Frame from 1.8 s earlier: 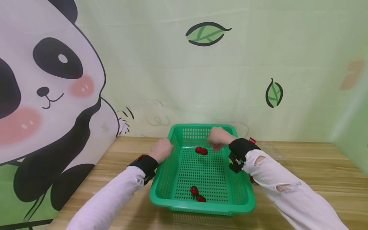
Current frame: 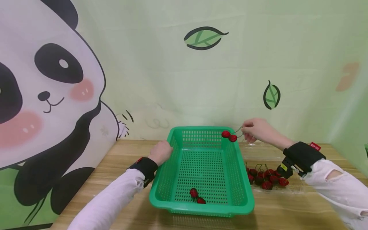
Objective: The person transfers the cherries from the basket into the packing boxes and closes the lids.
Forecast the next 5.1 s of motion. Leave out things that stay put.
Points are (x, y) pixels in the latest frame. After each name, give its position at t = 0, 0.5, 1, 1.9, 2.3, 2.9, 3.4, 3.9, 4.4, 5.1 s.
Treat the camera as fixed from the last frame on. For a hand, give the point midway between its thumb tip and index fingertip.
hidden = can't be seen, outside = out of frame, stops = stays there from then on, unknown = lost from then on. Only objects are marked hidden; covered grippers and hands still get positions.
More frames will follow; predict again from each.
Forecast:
pair of red cherries: (229, 136) (248, 130) (261, 144) (259, 170) (260, 177) (259, 184) (259, 185) stops
right hand: (235, 132) (253, 127) (264, 140) (260, 160) (261, 167) (259, 175) (260, 178) (261, 169) (249, 152) (223, 151)

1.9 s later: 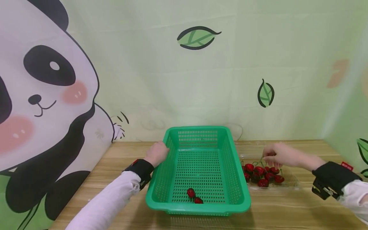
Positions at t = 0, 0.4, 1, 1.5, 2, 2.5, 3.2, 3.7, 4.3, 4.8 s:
pair of red cherries: (254, 169) (255, 175) (255, 182) (255, 183) (255, 186) (255, 186) (255, 186) hidden hidden hidden
right hand: (256, 158) (256, 165) (255, 173) (256, 176) (256, 167) (245, 150) (218, 150) (200, 160) (198, 179) (199, 186)

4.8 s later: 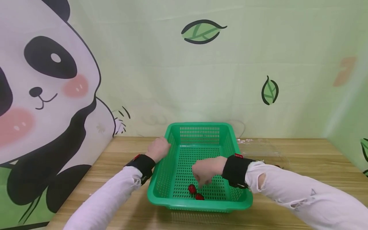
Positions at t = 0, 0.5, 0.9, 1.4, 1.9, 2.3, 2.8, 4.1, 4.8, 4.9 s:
pair of red cherries: (196, 193) (196, 193) (193, 193) (191, 192) (190, 193) (189, 194) (192, 194) (194, 193) (196, 183) (197, 181)
right hand: (200, 182) (198, 188) (197, 192) (195, 190) unknown

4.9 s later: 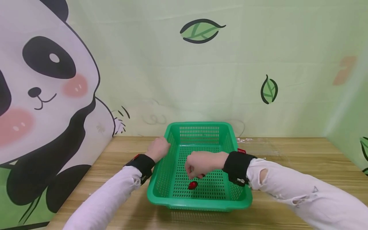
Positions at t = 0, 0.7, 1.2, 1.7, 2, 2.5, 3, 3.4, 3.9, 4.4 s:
pair of red cherries: (197, 181) (203, 168) (212, 159) (222, 155) (229, 152) (241, 150) (257, 152) (270, 158) (281, 168) (282, 176)
right hand: (189, 174) (195, 162) (203, 153) (214, 149) (219, 147) (231, 144) (246, 145) (258, 151) (266, 159) (267, 167)

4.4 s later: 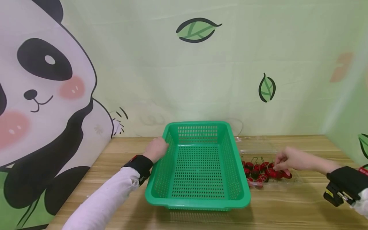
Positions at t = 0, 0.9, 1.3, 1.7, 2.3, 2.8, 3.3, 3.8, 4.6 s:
pair of red cherries: (280, 174) (278, 184) stops
green plastic basket: (198, 165) (198, 165) (198, 165) (198, 165) (198, 165) (198, 165) (187, 165) (180, 166) (180, 166)
left hand: (164, 142) (164, 142) (164, 142) (164, 142) (164, 142) (165, 144) (156, 145) (159, 136) (211, 144)
right hand: (265, 166) (268, 175) (264, 173) (250, 160) (227, 159) (225, 160) (216, 160) (210, 159) (210, 159)

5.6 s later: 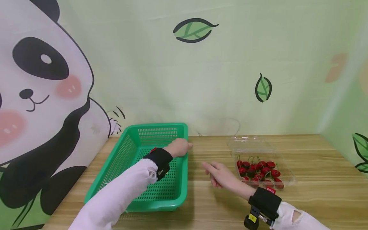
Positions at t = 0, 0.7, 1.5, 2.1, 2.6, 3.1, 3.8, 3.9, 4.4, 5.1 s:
green plastic basket: (146, 167) (123, 165) stops
clear plastic clamshell box: (263, 167) (263, 167) (263, 167) (263, 167) (263, 167) (261, 168) (235, 167) (233, 167) (221, 166) (221, 167)
left hand: (186, 145) (163, 145) (175, 132) (215, 151) (227, 166) (228, 165) (207, 164) (204, 164) (193, 163) (196, 173)
right hand: (200, 165) (203, 168) (226, 152) (259, 142) (275, 151) (271, 155) (249, 157) (246, 156) (235, 156) (235, 156)

